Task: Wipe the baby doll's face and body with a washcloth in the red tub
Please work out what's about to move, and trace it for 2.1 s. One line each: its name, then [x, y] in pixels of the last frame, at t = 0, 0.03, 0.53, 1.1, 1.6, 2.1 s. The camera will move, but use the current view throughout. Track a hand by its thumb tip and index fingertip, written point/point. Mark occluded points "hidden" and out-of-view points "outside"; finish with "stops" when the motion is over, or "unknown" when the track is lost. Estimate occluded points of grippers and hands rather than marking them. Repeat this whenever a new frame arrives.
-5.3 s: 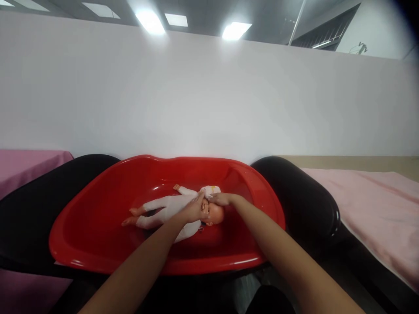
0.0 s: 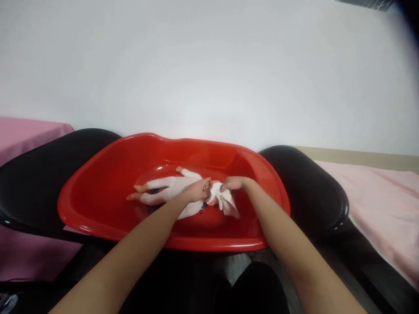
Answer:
white washcloth with yellow print: [223, 199] [223, 199] [211, 205] [215, 211] [220, 213] [214, 213]
right hand: [223, 191]/[226, 193] [222, 192]/[225, 195] [209, 198]/[208, 198] [213, 205]/[215, 204] [217, 211]/[222, 207] [212, 209]/[216, 207]

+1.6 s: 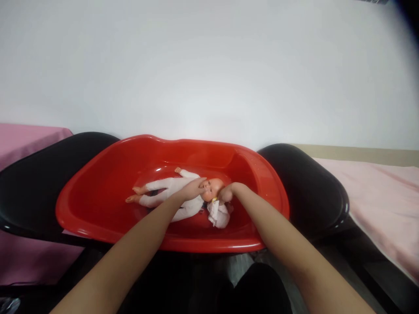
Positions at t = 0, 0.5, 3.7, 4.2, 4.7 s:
white washcloth with yellow print: [219, 213] [212, 214] [204, 196] [208, 199] [206, 195]
right hand: [215, 211]/[221, 207] [210, 209]/[214, 207] [217, 206]/[212, 183] [219, 203]/[209, 184] [216, 207]/[211, 184]

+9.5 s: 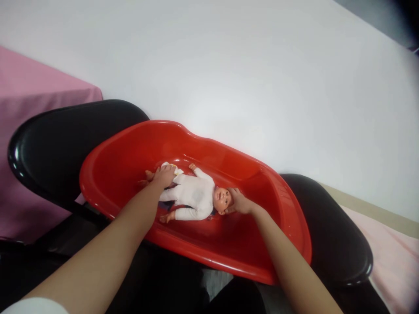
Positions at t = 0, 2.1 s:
white washcloth with yellow print: [172, 170] [208, 179]
left hand: [175, 174]/[177, 168] [207, 182]/[211, 181]

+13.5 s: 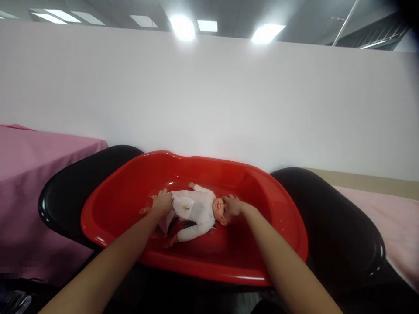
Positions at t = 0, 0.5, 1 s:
white washcloth with yellow print: [180, 206] [194, 198] [172, 192]
left hand: [173, 198]/[172, 198] [190, 195]/[196, 188] [169, 199]/[169, 187]

